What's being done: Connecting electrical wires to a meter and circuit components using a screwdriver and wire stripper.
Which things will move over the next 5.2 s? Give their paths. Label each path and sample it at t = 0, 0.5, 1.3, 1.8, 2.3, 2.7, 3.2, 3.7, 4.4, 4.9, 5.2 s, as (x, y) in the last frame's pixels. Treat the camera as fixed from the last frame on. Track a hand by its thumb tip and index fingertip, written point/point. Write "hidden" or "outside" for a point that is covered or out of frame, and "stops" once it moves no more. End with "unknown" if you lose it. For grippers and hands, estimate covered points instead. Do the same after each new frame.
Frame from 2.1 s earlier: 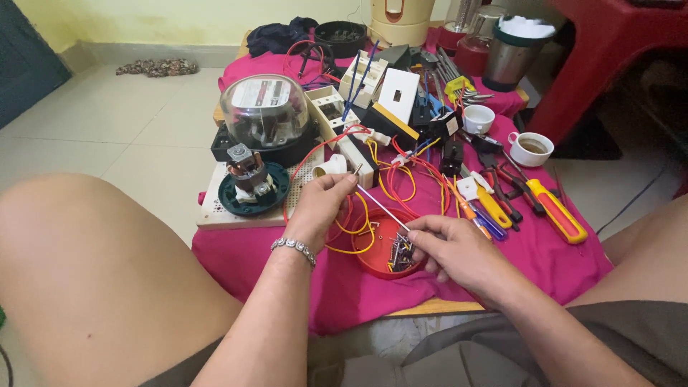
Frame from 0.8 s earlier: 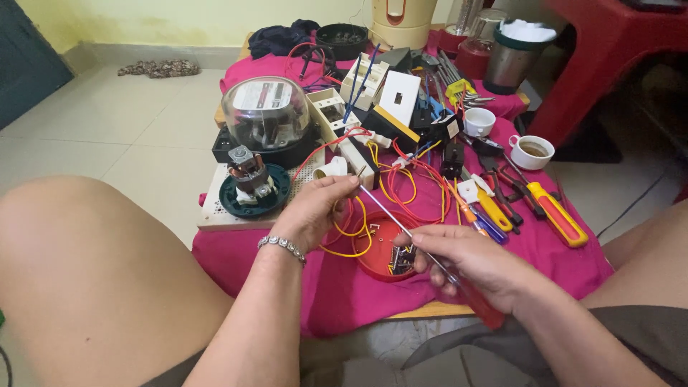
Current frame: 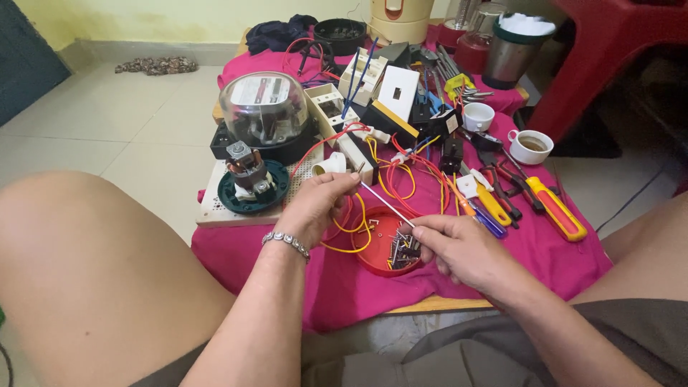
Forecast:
right hand: (424, 234)/(411, 227) (425, 236)/(412, 230) (433, 223)/(417, 216) (431, 231)/(420, 226) (427, 233)/(417, 230) (429, 227)/(419, 232) (427, 228)/(416, 226) stops

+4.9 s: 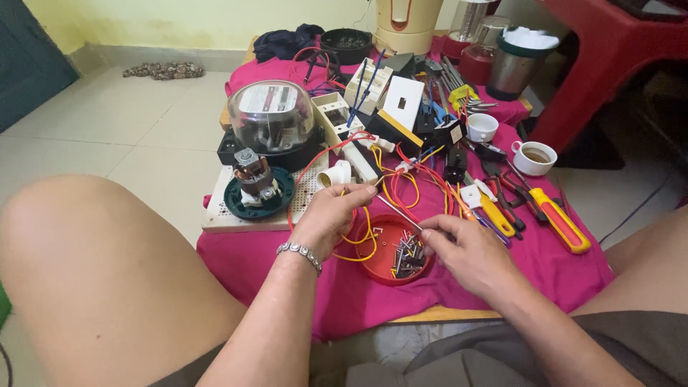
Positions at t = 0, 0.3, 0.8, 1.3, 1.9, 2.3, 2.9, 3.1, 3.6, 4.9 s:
left hand: (372, 192)/(369, 194) (373, 192)/(369, 194) (374, 192)/(369, 194) (375, 193)/(370, 194) (375, 193)/(371, 194) (376, 194)/(372, 195) (378, 191)/(374, 194) (375, 195)/(371, 197) (371, 189)/(367, 191) (341, 190)/(342, 177)
right hand: (430, 240)/(418, 233) (427, 240)/(429, 237) (421, 241)/(426, 234) (432, 234)/(424, 237) (432, 238)/(426, 233) (424, 243)/(424, 229) (430, 236)/(421, 237) (432, 235)/(419, 238) (434, 231)/(424, 235) (439, 237)/(431, 240)

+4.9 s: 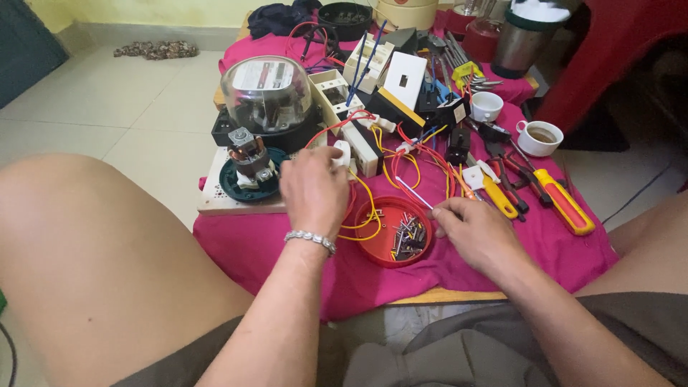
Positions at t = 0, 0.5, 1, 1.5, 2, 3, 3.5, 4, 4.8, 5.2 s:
red-handled screwdriver: (433, 210) (432, 211) (445, 211) (439, 212) (441, 196) (464, 207) (463, 203) (433, 214) (421, 217) (419, 218)
yellow wire with brass pins: (363, 218) (360, 224) (317, 163) (276, 206) (284, 203) stops
white bulb holder: (340, 155) (332, 154) (322, 149) (332, 153) stops
white plug body: hidden hidden (347, 174) (347, 174) (350, 172) (417, 200) (408, 187) (354, 161) (347, 159) (347, 159)
red wire with brass pins: (350, 202) (350, 202) (350, 202) (350, 202) (351, 188) (386, 209) (366, 197) (347, 186) (272, 217) (271, 218)
left hand: (340, 170)/(341, 157) (357, 193)/(368, 182) (301, 191)/(320, 183) (327, 195)/(324, 198) (345, 202)/(347, 199) (375, 223)/(379, 213) (404, 203)/(402, 185) (349, 164)/(349, 168) (343, 168)/(341, 168) (343, 168)/(341, 167)
right hand: (440, 217)/(432, 221) (440, 219)/(433, 220) (449, 222)/(438, 205) (439, 221)/(433, 203) (444, 205)/(435, 195) (437, 197)/(441, 201) (431, 191)/(435, 194) (430, 218)/(419, 198) (427, 227)/(419, 208) (424, 226)/(417, 209)

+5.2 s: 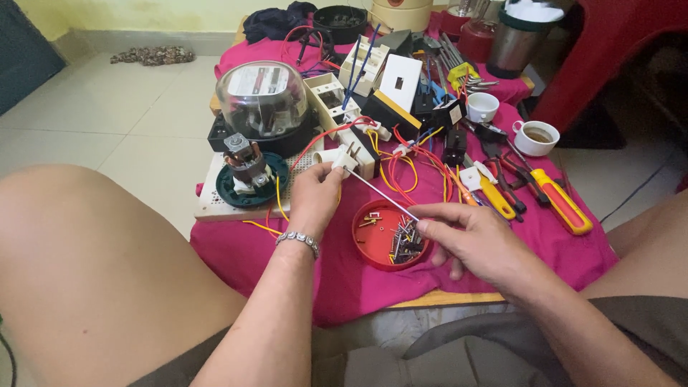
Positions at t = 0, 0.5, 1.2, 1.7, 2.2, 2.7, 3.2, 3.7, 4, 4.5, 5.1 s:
red-handled screwdriver: (417, 220) (423, 220) (421, 229) (403, 211) (421, 230) (419, 220) (425, 219) (413, 222) (421, 223) (413, 219) (418, 222)
white plug body: (344, 162) (346, 160) (351, 160) (350, 168) (353, 166) (355, 164) (357, 166) (361, 169) (364, 168) (368, 175) (373, 177)
left hand: (341, 171)/(339, 170) (340, 170)/(339, 163) (342, 171)/(343, 163) (343, 177)/(338, 168) (346, 176)/(347, 168) (348, 173)/(347, 165) (349, 176)/(349, 168) (354, 179)/(353, 173) (358, 178)/(355, 171) (369, 186)/(364, 180) (375, 187)/(368, 177)
right hand: (422, 229)/(415, 211) (437, 210)/(416, 212) (428, 220)/(411, 209) (424, 241)/(413, 215) (427, 230)/(414, 239) (421, 226)/(416, 246) (433, 227)/(429, 235) (419, 227)/(413, 242) (418, 233)/(423, 233) (419, 225)/(416, 234) (419, 227)/(417, 228)

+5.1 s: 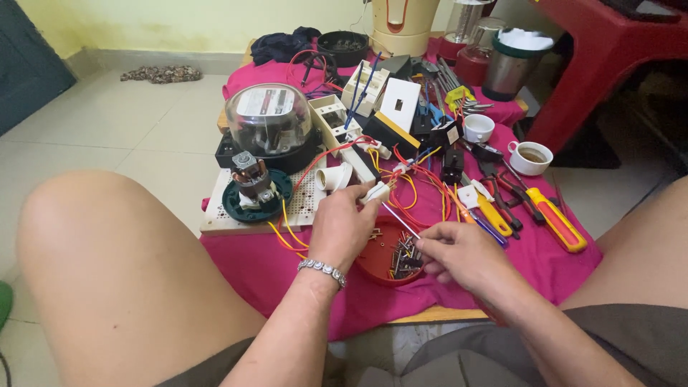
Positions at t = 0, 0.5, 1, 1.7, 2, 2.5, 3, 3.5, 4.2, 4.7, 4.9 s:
red-handled screwdriver: (420, 239) (421, 236) (424, 236) (424, 236) (424, 238) (428, 244) (431, 230) (439, 231) (443, 228) stops
white plug body: (377, 195) (382, 193) (386, 194) (383, 198) (376, 195) (379, 215) (374, 195) (389, 201) (394, 214) (398, 224) (397, 227)
white plug cover: hidden hidden hidden hidden hidden hidden hidden (385, 196) (382, 192) (399, 204) (402, 202)
red wire with brass pins: (288, 239) (290, 242) (290, 241) (289, 244) (287, 244) (283, 242) (287, 241) (328, 230) (383, 216) (397, 213) (401, 212)
left hand: (379, 204)/(372, 194) (382, 199)/(375, 196) (384, 200)/(380, 193) (380, 201)/(378, 198) (372, 199)/(371, 193) (379, 230)/(376, 205) (377, 203)/(370, 190) (393, 213)/(383, 190) (376, 199)/(378, 197) (393, 210)/(394, 207) (395, 211)/(390, 205)
right hand: (422, 244)/(419, 245) (421, 244)/(421, 239) (427, 244)/(424, 236) (425, 246)/(425, 235) (421, 248)/(425, 238) (430, 257)/(431, 251) (436, 237)/(431, 239) (402, 186)/(405, 199) (409, 190)/(408, 192) (404, 191)/(407, 199) (407, 197)/(413, 201)

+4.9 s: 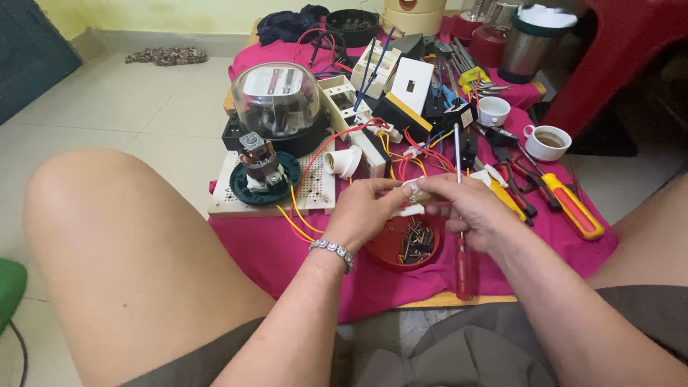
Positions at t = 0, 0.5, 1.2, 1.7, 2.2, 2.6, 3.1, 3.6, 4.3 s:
red-handled screwdriver: (460, 212) (518, 199) (456, 221) (452, 218) (452, 214) (517, 196) (528, 196) (473, 219) (448, 202)
white plug body: (410, 211) (405, 195) (410, 194) (402, 204) (401, 205) (489, 171) (494, 164) stops
white plug cover: (415, 186) (497, 159) (486, 158) stops
red wire with brass pins: (414, 196) (405, 185) (406, 177) (406, 185) (400, 178) (370, 165) (361, 164) stops
left hand: (408, 194)/(402, 189) (407, 193)/(398, 190) (408, 191)/(398, 186) (404, 202)/(397, 191) (400, 194)/(392, 186) (370, 178)/(368, 174) (358, 175)/(358, 166) (364, 178)/(359, 169) (358, 176)/(354, 167)
right hand: (420, 181)/(425, 186) (497, 164)/(505, 166) (418, 184)/(415, 189) (413, 193)/(409, 191) (414, 200)/(412, 189) (499, 169)/(499, 170) (520, 172)/(518, 168) (451, 191)/(449, 204) (438, 182)/(438, 174)

